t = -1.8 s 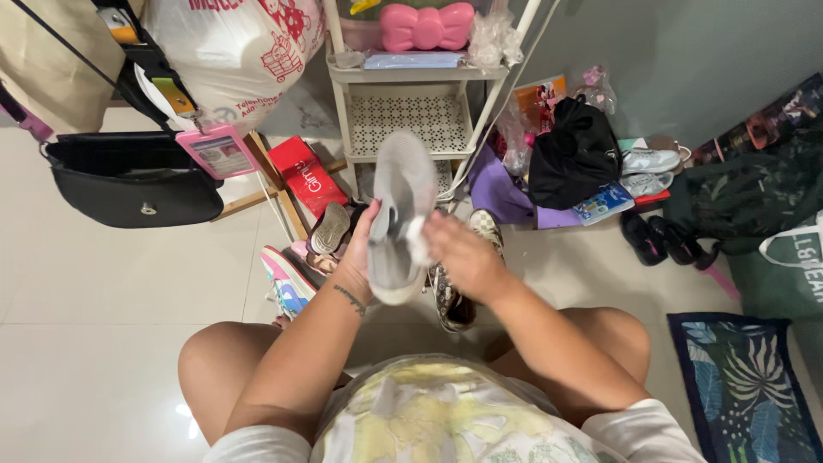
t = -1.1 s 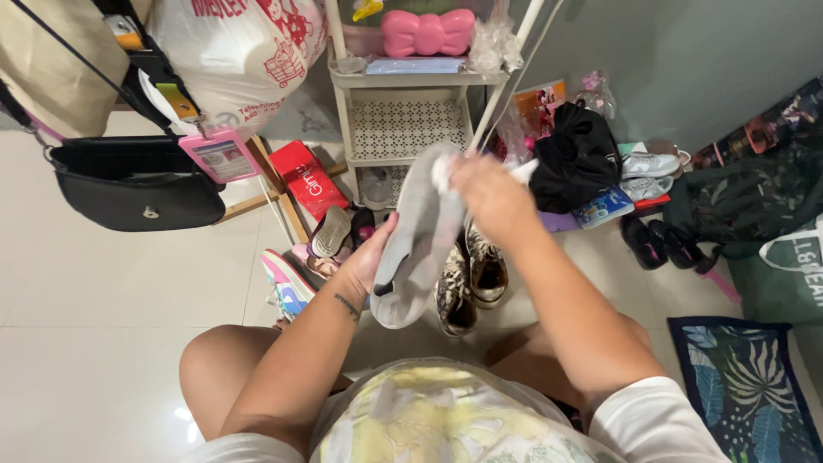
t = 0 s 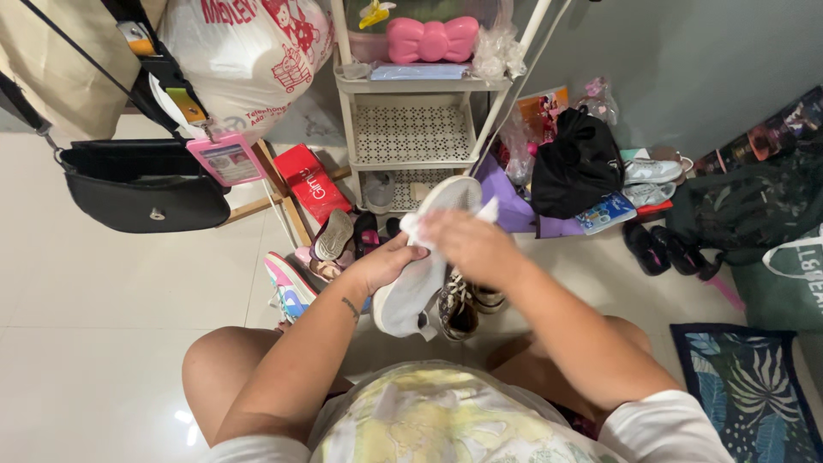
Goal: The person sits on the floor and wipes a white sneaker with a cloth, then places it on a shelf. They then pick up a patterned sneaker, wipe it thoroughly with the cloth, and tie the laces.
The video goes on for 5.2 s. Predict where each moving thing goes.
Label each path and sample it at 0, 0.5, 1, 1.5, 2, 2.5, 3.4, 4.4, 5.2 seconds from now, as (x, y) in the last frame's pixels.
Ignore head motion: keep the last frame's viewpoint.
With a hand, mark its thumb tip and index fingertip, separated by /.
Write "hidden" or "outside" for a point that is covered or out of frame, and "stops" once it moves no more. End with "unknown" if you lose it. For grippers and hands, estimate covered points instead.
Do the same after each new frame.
light grey knit sneaker: (423, 261) (420, 260) (412, 246) (414, 244) (414, 240) (404, 238) (387, 207) (371, 210) (442, 240)
white wiping cloth: (422, 226) (447, 200) (427, 240) (419, 262) (425, 243) (431, 223) (458, 223) (431, 250) (439, 169)
left hand: (426, 250)/(434, 230) (415, 251)/(430, 227) (396, 234)/(424, 241) (391, 228)/(423, 240) (391, 222)/(426, 234) (388, 220)/(424, 225) (354, 198)/(388, 184) (344, 198)/(359, 191) (450, 252)/(425, 207)
right hand: (445, 244)/(428, 227) (467, 229)/(451, 211) (451, 260)/(435, 246) (444, 281)/(424, 270) (445, 272)/(426, 257) (461, 261)/(437, 235) (474, 240)/(458, 215) (448, 270)/(432, 251) (452, 201)/(434, 178)

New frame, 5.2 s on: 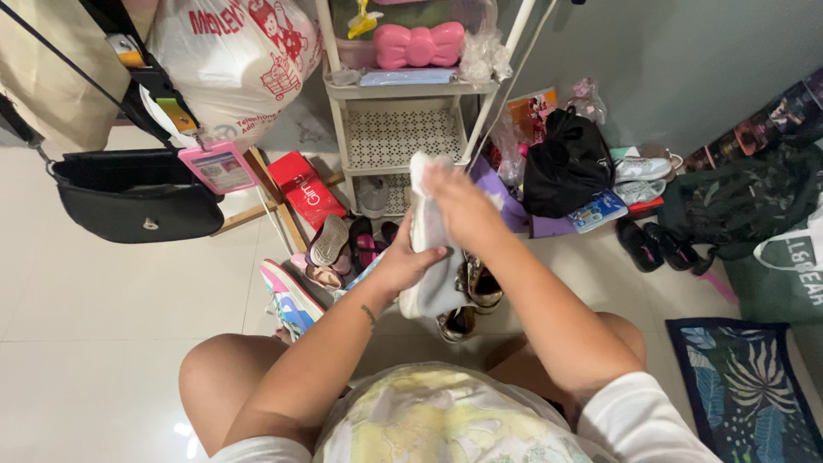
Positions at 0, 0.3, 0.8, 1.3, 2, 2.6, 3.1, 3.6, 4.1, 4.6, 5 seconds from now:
light grey knit sneaker: (433, 242) (432, 249) (429, 258) (411, 246) (410, 249) (405, 216) (386, 203) (399, 208) (383, 213) (369, 254) (393, 255)
white wiping cloth: (428, 172) (420, 203) (443, 177) (440, 177) (436, 200) (429, 265) (523, 255) (421, 174) (423, 230) (410, 272) (418, 272)
left hand: (442, 254)/(416, 210) (442, 257)/(427, 216) (430, 275)/(426, 232) (394, 246)/(424, 247) (387, 241)/(417, 244) (379, 208)/(418, 211) (359, 193)/(398, 191) (374, 201)/(414, 200) (358, 205)/(399, 206) (350, 238)/(377, 236) (383, 244)/(402, 246)
right hand: (441, 204)/(423, 181) (441, 226)/(421, 209) (469, 201)/(452, 184) (466, 209)/(441, 194) (444, 231)/(432, 222) (441, 267)/(417, 248) (451, 256)/(441, 240) (447, 209)/(438, 194) (437, 257)/(420, 237) (405, 300)/(400, 257) (406, 288)/(401, 261)

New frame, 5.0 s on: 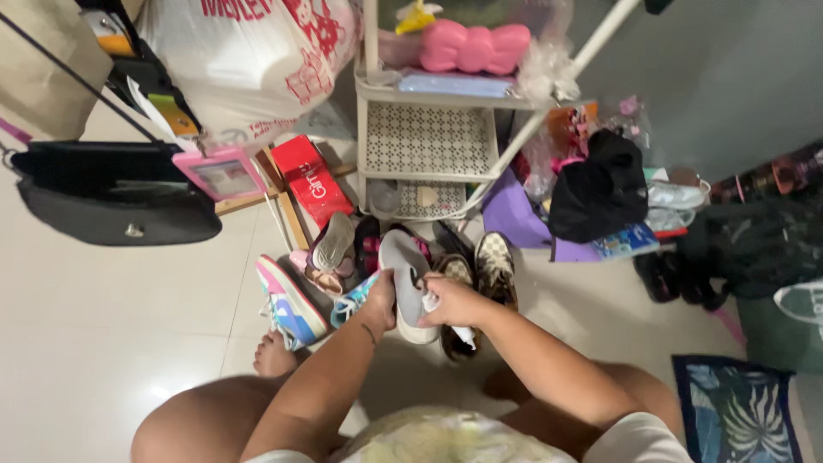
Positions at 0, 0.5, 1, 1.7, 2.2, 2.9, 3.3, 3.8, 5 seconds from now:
light grey knit sneaker: (408, 283) (429, 212) (425, 213) (412, 214) (413, 220) hidden hidden (420, 210) (420, 210)
white wiping cloth: (435, 306) (448, 238) (435, 240) (426, 229) (423, 236) (420, 230) (450, 234) (488, 240) (528, 318)
brown and cream patterned sneaker: (495, 270) (495, 270) (495, 270) (495, 270) (495, 270) (495, 270) (495, 270) (495, 270) (507, 283)
left hand: (395, 265)/(416, 268) (399, 249)/(396, 231) (393, 238)/(394, 234) (396, 239)/(397, 240) (396, 229)/(397, 217) (392, 220)/(393, 209) (384, 233)/(380, 214) (389, 259)/(384, 227) (391, 285)/(385, 268)
right hand: (422, 323)/(416, 292) (440, 248)/(442, 233) (433, 241)/(431, 234) (423, 233)/(423, 216) (423, 238)/(424, 226) (419, 230)/(419, 216) (416, 242)/(404, 234) (486, 266)/(479, 249) (501, 336)/(499, 331)

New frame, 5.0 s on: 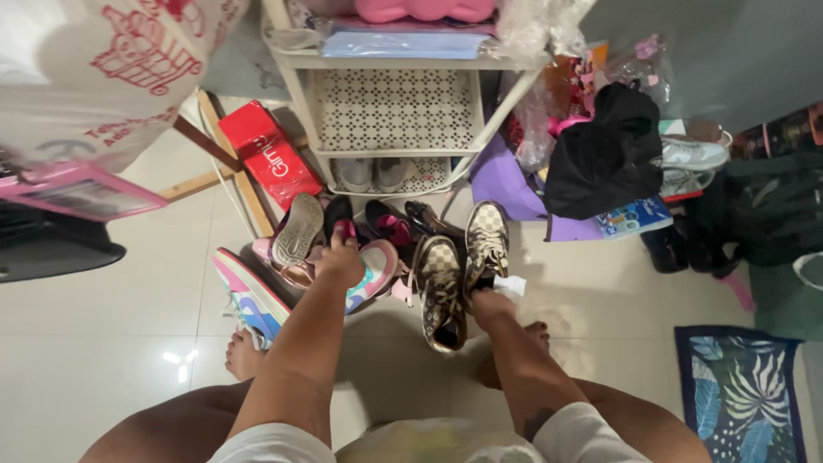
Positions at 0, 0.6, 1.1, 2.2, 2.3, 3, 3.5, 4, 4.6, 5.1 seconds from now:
white wiping cloth: (508, 288) (476, 254) (451, 299) (437, 223) (417, 219) (422, 189) (432, 198) (454, 205) (474, 216) (520, 227)
brown and cream patterned sneaker: (486, 251) (459, 240) (388, 256) (397, 283) (397, 285) (422, 284) (414, 302) (409, 273) (400, 281) (458, 250)
left hand: (356, 259)/(350, 239) (400, 239)/(393, 237) (379, 236)/(410, 238) (395, 290)/(386, 239) (394, 286)/(392, 243) (416, 271)/(409, 235) (403, 291)/(414, 253) (383, 261)/(415, 258) (380, 250)/(413, 257) (376, 248)/(386, 238)
right hand: (479, 308)/(477, 302) (475, 261)/(473, 243) (428, 349)/(424, 333) (389, 291)/(360, 260) (418, 254)/(377, 230) (422, 213)/(414, 213) (432, 220)/(417, 209) (464, 234)/(451, 215) (453, 231)/(451, 206) (505, 194)/(520, 181)

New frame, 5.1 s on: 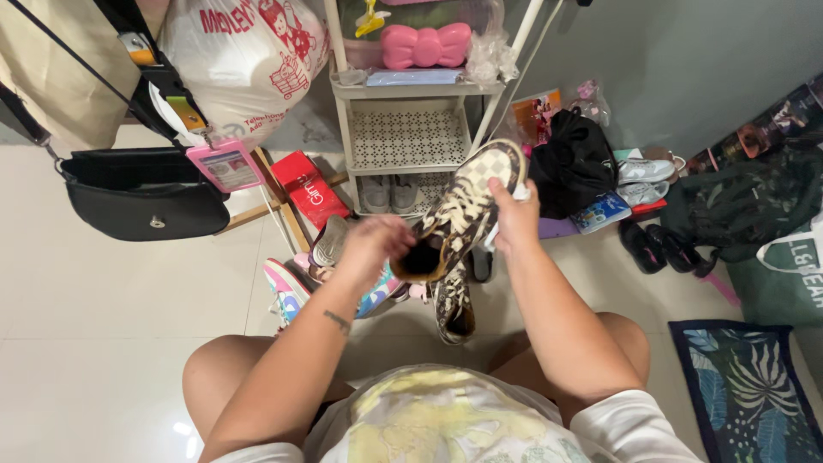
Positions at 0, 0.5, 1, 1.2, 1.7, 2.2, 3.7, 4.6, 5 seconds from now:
white wiping cloth: (509, 206) (488, 208) (484, 171) (430, 221) (436, 207) (489, 174) (457, 184) (447, 179) (470, 176)
brown and cream patterned sneaker: (462, 212) (451, 208) (431, 223) (415, 209) (416, 219) (433, 237) (421, 253) (402, 238) (425, 237)
left hand: (397, 230)/(404, 225) (415, 216)/(435, 212) (397, 214)/(430, 205) (373, 202)/(410, 191) (372, 199)/(415, 193) (379, 208)/(433, 207) (431, 265)/(440, 240) (420, 270)/(416, 266) (429, 264)/(434, 244)
right hand: (494, 179)/(505, 172) (475, 178)/(484, 172) (463, 196)/(470, 174) (416, 265)/(410, 239) (425, 261)/(415, 234) (496, 167)/(499, 150) (456, 223)/(435, 206) (477, 194)/(466, 180) (481, 191)/(482, 169)

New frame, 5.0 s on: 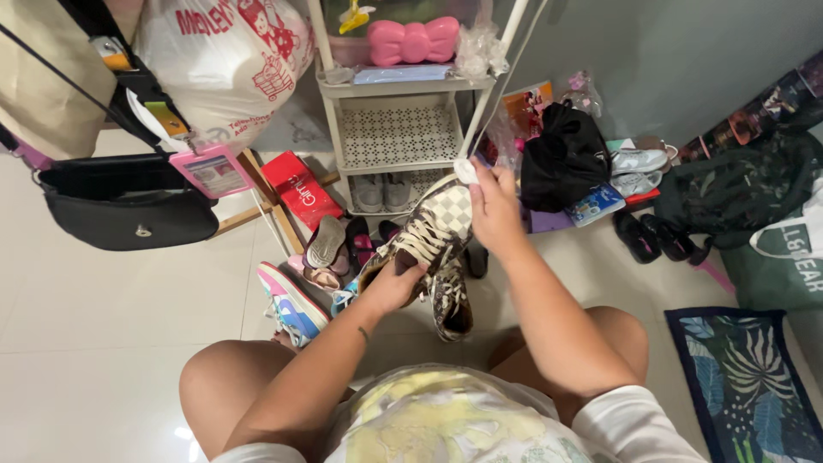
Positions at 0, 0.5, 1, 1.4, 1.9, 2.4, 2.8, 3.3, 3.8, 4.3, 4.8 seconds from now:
white wiping cloth: (465, 172) (455, 208) (427, 252) (447, 183) (456, 157) (434, 220) (434, 240) (423, 202) (434, 217) (428, 253) (427, 256)
brown and cream patterned sneaker: (422, 235) (412, 240) (400, 213) (417, 219) (423, 219) (425, 211) (419, 205) (431, 205) (431, 208) (393, 193) (384, 188)
left hand: (426, 262)/(431, 242) (403, 250)/(419, 233) (383, 224)/(407, 210) (398, 223)/(422, 210) (392, 209)/(423, 195) (396, 208)/(429, 195) (390, 202)/(425, 191) (427, 228)/(445, 226) (423, 238)/(435, 218) (374, 200)/(403, 179) (349, 189)/(383, 168)
right hand: (477, 188)/(477, 165) (460, 219)/(451, 201) (431, 242)/(436, 238) (452, 186)/(462, 180) (458, 168)/(466, 163) (441, 226)/(443, 218) (434, 250)/(439, 241) (438, 203)/(432, 192) (443, 217)/(441, 204) (431, 249)/(432, 232) (431, 257)/(430, 239)

